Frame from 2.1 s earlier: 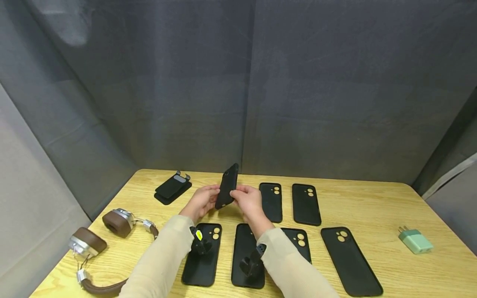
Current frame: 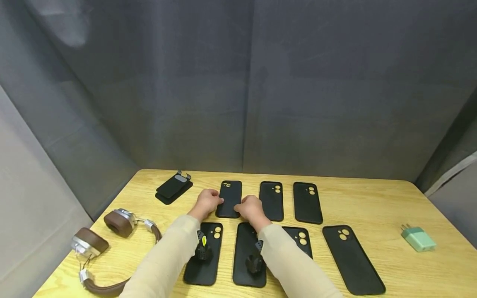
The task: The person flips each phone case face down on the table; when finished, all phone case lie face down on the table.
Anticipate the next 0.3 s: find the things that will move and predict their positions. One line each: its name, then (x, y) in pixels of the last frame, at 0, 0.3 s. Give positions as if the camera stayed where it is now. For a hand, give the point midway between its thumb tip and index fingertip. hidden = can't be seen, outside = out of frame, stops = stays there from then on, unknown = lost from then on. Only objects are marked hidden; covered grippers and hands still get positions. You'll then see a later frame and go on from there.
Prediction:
left hand: (228, 194) (230, 184)
right hand: (245, 207) (253, 194)

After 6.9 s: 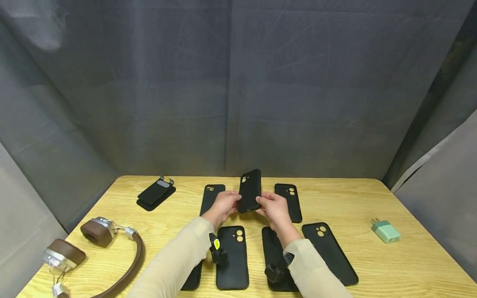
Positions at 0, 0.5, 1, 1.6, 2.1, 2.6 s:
black phone case: (250, 191) (250, 197) (251, 201) stops
left hand: (248, 193) (248, 197) (249, 202) (249, 203) (249, 203) (248, 197)
right hand: (264, 195) (267, 201) (267, 206) (267, 209) (266, 208) (269, 204)

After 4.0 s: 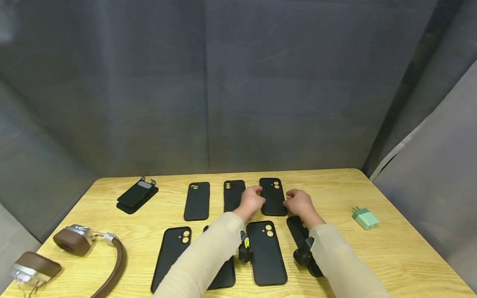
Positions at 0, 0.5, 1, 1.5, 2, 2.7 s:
black phone case: (273, 197) (273, 197) (272, 195) (268, 191) (265, 190) (263, 195)
left hand: (270, 191) (268, 194) (268, 190) (266, 183) stops
right hand: (292, 197) (292, 198) (291, 197) (285, 197) (279, 200) (274, 204)

